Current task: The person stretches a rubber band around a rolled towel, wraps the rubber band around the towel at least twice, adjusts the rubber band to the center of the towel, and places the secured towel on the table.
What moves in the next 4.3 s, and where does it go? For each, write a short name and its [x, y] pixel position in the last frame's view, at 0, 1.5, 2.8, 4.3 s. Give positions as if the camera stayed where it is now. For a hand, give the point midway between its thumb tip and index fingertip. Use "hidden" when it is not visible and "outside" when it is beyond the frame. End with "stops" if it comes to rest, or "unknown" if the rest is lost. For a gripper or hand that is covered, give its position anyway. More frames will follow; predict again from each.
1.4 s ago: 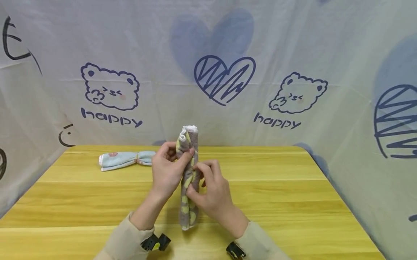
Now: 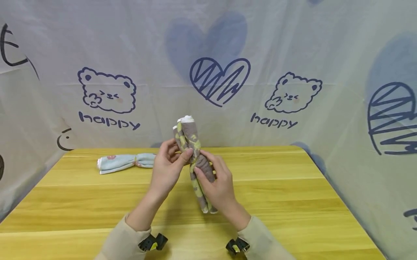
rolled gray towel with yellow pattern: [197, 165] [164, 154] [200, 171] [197, 171]
left hand: [186, 144] [157, 130] [193, 149] [194, 150]
right hand: [196, 159] [180, 192] [200, 163] [199, 166]

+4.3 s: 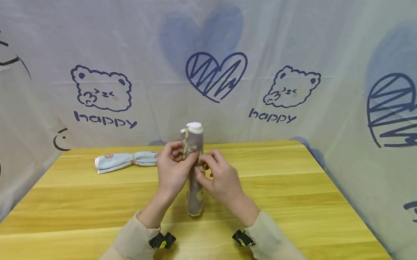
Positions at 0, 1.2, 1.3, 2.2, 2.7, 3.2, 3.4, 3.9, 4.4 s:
rolled gray towel with yellow pattern: [195, 169] [188, 168] [189, 167] [200, 159] [197, 160] [196, 164] [197, 167] [185, 163] [190, 156]
thin rubber band: [197, 165] [190, 175] [191, 174] [198, 157] [195, 159] [193, 162] [195, 167] [188, 178] [192, 159]
left hand: [191, 147] [183, 143] [182, 142] [184, 137] [183, 138] [183, 141] [186, 143] [175, 139] [169, 135]
right hand: [196, 163] [192, 174] [192, 172] [198, 158] [194, 162] [192, 164] [194, 168] [190, 175] [197, 160]

